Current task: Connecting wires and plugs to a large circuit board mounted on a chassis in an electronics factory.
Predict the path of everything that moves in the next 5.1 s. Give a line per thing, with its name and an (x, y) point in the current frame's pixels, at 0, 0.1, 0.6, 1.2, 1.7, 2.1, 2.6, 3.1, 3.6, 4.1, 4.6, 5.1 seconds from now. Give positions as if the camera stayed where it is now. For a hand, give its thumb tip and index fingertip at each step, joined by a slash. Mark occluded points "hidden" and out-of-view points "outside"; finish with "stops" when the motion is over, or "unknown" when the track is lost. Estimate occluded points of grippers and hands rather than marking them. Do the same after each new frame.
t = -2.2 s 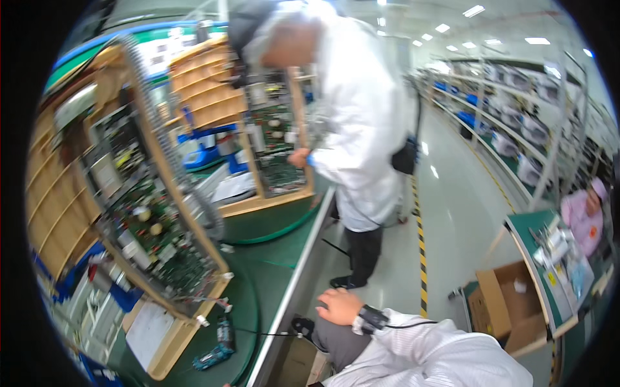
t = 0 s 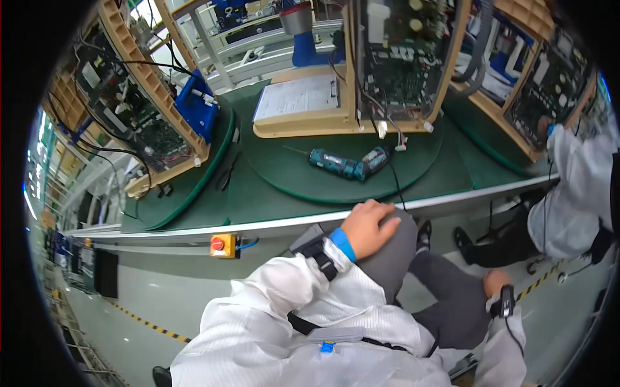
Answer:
multicolored wire bundle with white connectors: (391, 128) (391, 128) (391, 128) (360, 70) (376, 76) (369, 76) (365, 75) (361, 71) (362, 77) (370, 86) (358, 93) (374, 127)
left hand: (389, 223)/(386, 207) (394, 223)/(391, 208) (201, 79)/(207, 75) (352, 79)/(351, 72) (357, 88)/(356, 83) (356, 86)/(355, 84) (354, 84)/(354, 82) (354, 82)/(357, 80) (353, 89)/(358, 87) (354, 87)/(360, 88) (347, 94)/(353, 93) (323, 170)/(320, 156)
right hand: (485, 271)/(489, 273) (488, 278)/(493, 279) (577, 152)/(576, 135) (318, 59)/(315, 57) (349, 69)/(347, 67) (347, 67)/(346, 69) (348, 66)/(348, 69) (359, 63)/(351, 64) (355, 69)/(354, 69) (430, 213)/(425, 204) (463, 332)/(476, 325) (458, 296)/(471, 293)

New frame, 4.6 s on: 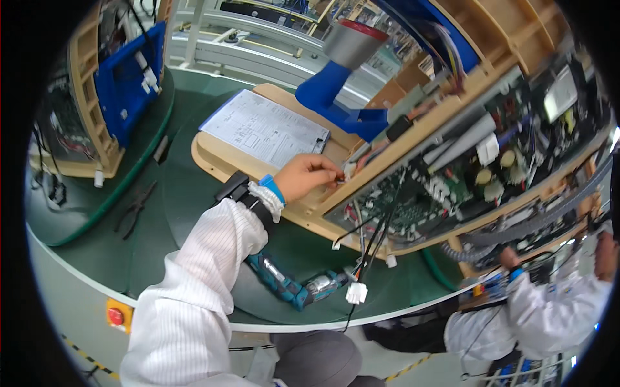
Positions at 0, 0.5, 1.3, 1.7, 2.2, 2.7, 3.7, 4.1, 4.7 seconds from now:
multicolored wire bundle with white connectors: (345, 178) (349, 236) (349, 236) (350, 250) (359, 251) (356, 251) stops
teal cordless screwdriver: (294, 290) (294, 290) (260, 257) stops
left hand: (333, 174)/(338, 174) (276, 284)/(276, 266) (322, 249)/(324, 238) (345, 226)/(352, 235) (346, 219)/(357, 228) (357, 224)/(358, 227) (360, 220)/(359, 224) (357, 217)/(359, 223) (346, 210)/(349, 214)
right hand: outside (366, 375)/(378, 372) (373, 374)/(381, 373) (390, 342)/(393, 332) (355, 284)/(353, 279) (366, 275)/(365, 270) (351, 277)/(356, 269) (355, 279)/(362, 268) (361, 272)/(362, 266)

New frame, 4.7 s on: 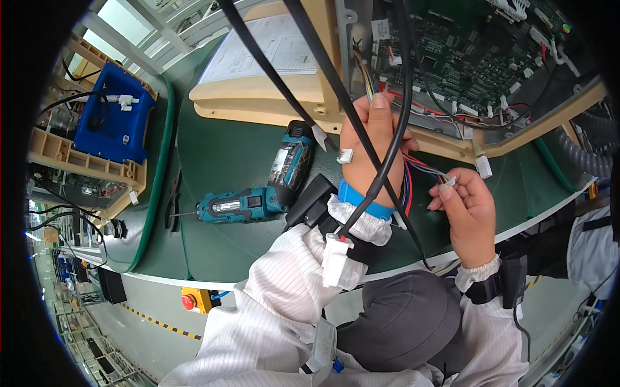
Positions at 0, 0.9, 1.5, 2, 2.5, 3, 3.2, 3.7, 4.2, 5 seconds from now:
multicolored wire bundle with white connectors: (411, 160) (398, 112) (403, 111) (406, 111) (429, 153) (432, 148) (434, 147) (422, 149) (438, 148) (454, 142)
left hand: (381, 94)/(394, 100) (420, 115)/(432, 120) (425, 111)/(440, 117) (426, 113)/(439, 117) (426, 113)/(437, 111) (425, 114)/(431, 115) (424, 112)/(434, 115) (418, 119)/(426, 120) (422, 110)/(438, 111) (426, 107)/(439, 112)
right hand: (443, 189)/(444, 178) (441, 103)/(441, 95) (442, 109)/(447, 108) (442, 107)/(451, 112) (435, 94)/(447, 97) (482, 136)/(479, 115) (471, 133)/(466, 119) (467, 132)/(460, 116) (464, 155)/(463, 144) (486, 188)/(468, 159)

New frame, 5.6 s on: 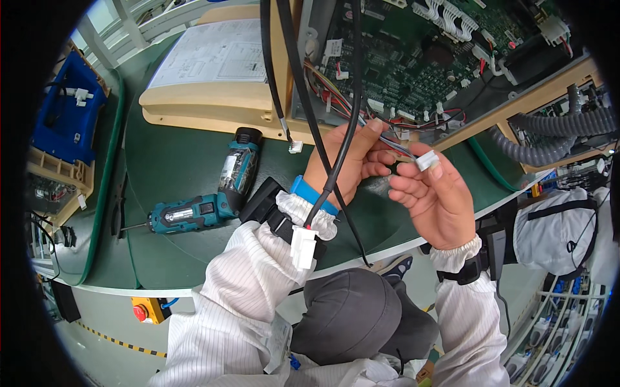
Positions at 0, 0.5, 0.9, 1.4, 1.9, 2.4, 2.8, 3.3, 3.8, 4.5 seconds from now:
multicolored wire bundle with white connectors: (389, 141) (387, 143) (390, 145) (390, 132) (389, 130) (393, 132) (389, 127) (388, 124) (364, 125) (388, 123)
left hand: (373, 122)/(385, 134) (375, 123)/(386, 134) (376, 124)/(384, 135) (378, 125)/(384, 134) (376, 122)/(384, 130) (384, 134)/(387, 129) (382, 128)/(386, 123) (381, 127)/(387, 121) (379, 129)/(385, 127) (387, 124)/(381, 126)
right hand: (437, 164)/(414, 152) (402, 188)/(389, 160) (416, 172)/(402, 161) (411, 136)/(404, 131) (407, 142)/(407, 134) (415, 134)/(405, 131) (411, 125)/(403, 124) (408, 122)/(401, 124) (400, 120)/(395, 120) (450, 139)/(462, 135)

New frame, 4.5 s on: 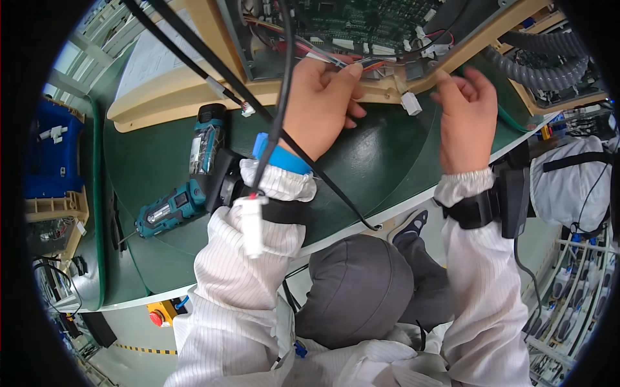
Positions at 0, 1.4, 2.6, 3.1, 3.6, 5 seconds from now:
multicolored wire bundle with white connectors: (360, 66) (379, 87) (380, 78) (326, 81) (298, 71) (294, 75)
left hand: (357, 66)/(354, 71) (362, 76)/(358, 68) (368, 66)/(358, 59) (270, 90)/(299, 45) (266, 89)/(279, 68) (262, 107)/(277, 76)
right hand: (440, 74)/(455, 69) (389, 81)/(428, 66) (394, 68)/(428, 63) (338, 119)/(333, 95) (323, 83)/(317, 72) (313, 124)/(312, 76)

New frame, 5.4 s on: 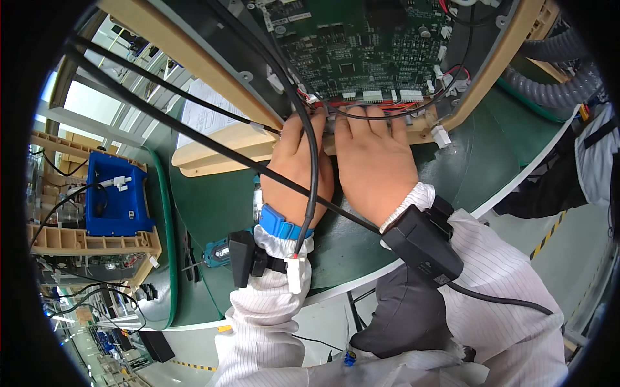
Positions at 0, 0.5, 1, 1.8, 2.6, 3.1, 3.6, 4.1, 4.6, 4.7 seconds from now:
multicolored wire bundle with white connectors: (349, 109) (355, 114) (367, 105) (349, 105) (361, 103) (369, 110) (365, 113) (341, 124) (355, 112) (354, 111)
left hand: (318, 149)/(321, 117) (322, 151)/(323, 107) (337, 144)/(324, 102) (337, 147)/(333, 111) (334, 151)/(329, 108) (370, 156)/(374, 117) (368, 146)/(373, 115) (350, 143)/(348, 126) (361, 147)/(363, 118) (359, 147)/(361, 119)
right hand: (346, 145)/(349, 123) (354, 166)/(352, 129) (344, 145)/(351, 116) (349, 150)/(350, 116) (372, 152)/(366, 119) (401, 179)/(398, 171) (390, 194)/(395, 192) (375, 191)/(378, 184) (385, 188)/(387, 178) (384, 189)/(385, 179)

